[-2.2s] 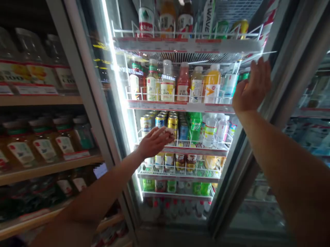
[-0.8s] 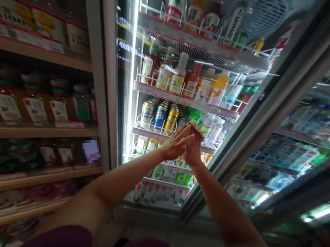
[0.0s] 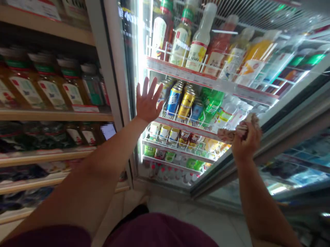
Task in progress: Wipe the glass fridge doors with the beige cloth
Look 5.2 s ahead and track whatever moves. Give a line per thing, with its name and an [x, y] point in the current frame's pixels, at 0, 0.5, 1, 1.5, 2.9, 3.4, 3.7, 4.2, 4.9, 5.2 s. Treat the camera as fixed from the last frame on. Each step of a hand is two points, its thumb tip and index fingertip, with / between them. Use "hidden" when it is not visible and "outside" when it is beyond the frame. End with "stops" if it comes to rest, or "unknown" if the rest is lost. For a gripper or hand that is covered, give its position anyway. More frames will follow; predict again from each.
beige patterned cloth: [242, 129] [259, 123] [266, 127] [241, 128] [194, 115] [172, 123] [167, 132] [188, 122] [227, 141] [252, 130]
left hand: [164, 103]/[161, 86] [160, 114]/[157, 100] [161, 114]/[158, 100] [160, 115]/[158, 100] [157, 114]/[156, 100] stops
right hand: [236, 133]/[243, 124] [249, 127]/[267, 119] [256, 130]/[263, 122] [223, 132]/[225, 128] [185, 123]/[183, 118] [167, 132]/[162, 125] [163, 140]/[158, 135] [180, 130]/[178, 125] [217, 143]/[213, 142] [237, 133]/[233, 132]

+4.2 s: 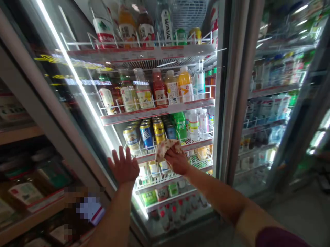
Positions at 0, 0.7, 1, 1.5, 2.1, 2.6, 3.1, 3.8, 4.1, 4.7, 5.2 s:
beige patterned cloth: [168, 148] [207, 145] [216, 127] [199, 119] [168, 137] [147, 141] [131, 117] [163, 105] [186, 81] [206, 94] [216, 87]
right hand: [165, 159]/[161, 156] [200, 151]/[198, 152] [208, 135]/[206, 135] [191, 129]/[187, 126] [163, 146]/[160, 143] [144, 151]/[138, 148] [132, 130]/[123, 128] [160, 116]/[153, 111] [178, 96]/[174, 88] [195, 103]/[195, 95] [205, 97]/[206, 89]

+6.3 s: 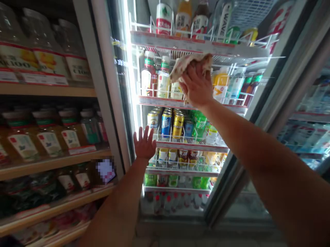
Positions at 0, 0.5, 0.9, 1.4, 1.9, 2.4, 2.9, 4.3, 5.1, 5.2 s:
beige patterned cloth: [191, 66] [176, 60] [156, 71] [180, 67] [201, 81] [217, 93] [224, 102] [184, 153] [182, 141] [176, 146]
left hand: [155, 140]/[153, 129] [155, 140]/[152, 128] [155, 140]/[152, 128] [155, 140]/[152, 128] [157, 139]/[152, 128] [156, 139]/[152, 127] [156, 139]/[152, 127] [150, 122]/[148, 109] [149, 124]/[150, 112] [149, 125]/[150, 112]
right hand: [179, 86]/[176, 76] [166, 81]/[161, 70] [154, 95]/[145, 87] [171, 88]/[165, 78] [186, 100]/[183, 91] [204, 107]/[203, 100] [216, 112]/[213, 106] [187, 161]/[180, 162] [176, 152]/[174, 149] [170, 157]/[167, 154]

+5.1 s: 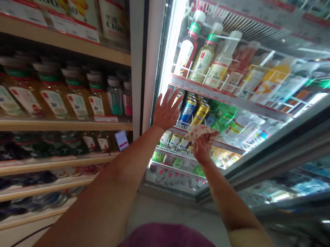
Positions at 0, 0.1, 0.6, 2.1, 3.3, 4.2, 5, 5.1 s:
beige patterned cloth: [201, 133] [194, 137] [193, 158] [230, 158] [177, 123] [211, 94] [268, 40] [275, 58]
left hand: [178, 110]/[182, 96] [178, 110]/[182, 96] [178, 112]/[183, 98] [180, 115]/[165, 99] [179, 124]/[169, 112] [225, 93]/[246, 74] [302, 49]/outside [298, 74]/[325, 66]
right hand: [193, 142]/[190, 139] [186, 146]/[183, 142] [194, 165]/[188, 162] [225, 161]/[221, 160] [212, 143]/[208, 130] outside outside outside

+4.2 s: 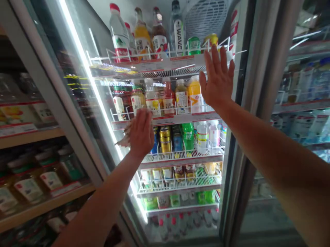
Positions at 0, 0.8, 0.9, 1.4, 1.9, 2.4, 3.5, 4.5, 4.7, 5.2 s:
beige patterned cloth: [129, 135] [148, 84] [164, 90] [143, 90] [115, 109] [106, 110] [139, 85] [152, 100] [164, 97] [160, 88]
left hand: [150, 124]/[150, 108] [173, 80]/[179, 61] [186, 92]/[199, 80] [170, 94]/[178, 79] [143, 120]/[145, 101] [137, 118]/[137, 100] [170, 75]/[164, 54] [180, 96]/[182, 76] [186, 101]/[194, 86] [181, 93]/[189, 77]
right hand: [201, 72]/[204, 49] [207, 75]/[205, 52] [206, 76]/[204, 52] [208, 75]/[209, 54] [215, 77]/[214, 53] [213, 78]/[212, 54] [213, 77]/[206, 56] stops

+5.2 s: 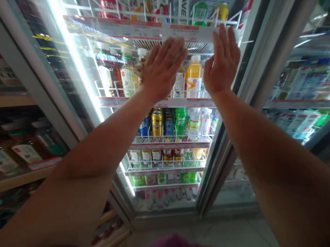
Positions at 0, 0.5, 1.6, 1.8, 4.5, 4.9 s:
beige patterned cloth: [155, 60] [133, 56] [85, 33] [134, 41] [97, 38] [110, 43]
left hand: [178, 71]/[189, 52] [164, 62]/[170, 39] [120, 2]/outside [165, 46]/[172, 21] [140, 27]/outside [149, 63]/[149, 32]
right hand: [213, 60]/[212, 32] [212, 59]/[212, 32] [212, 61]/[212, 33] [212, 61]/[212, 34] [209, 81]/[212, 58] [207, 83]/[211, 59]

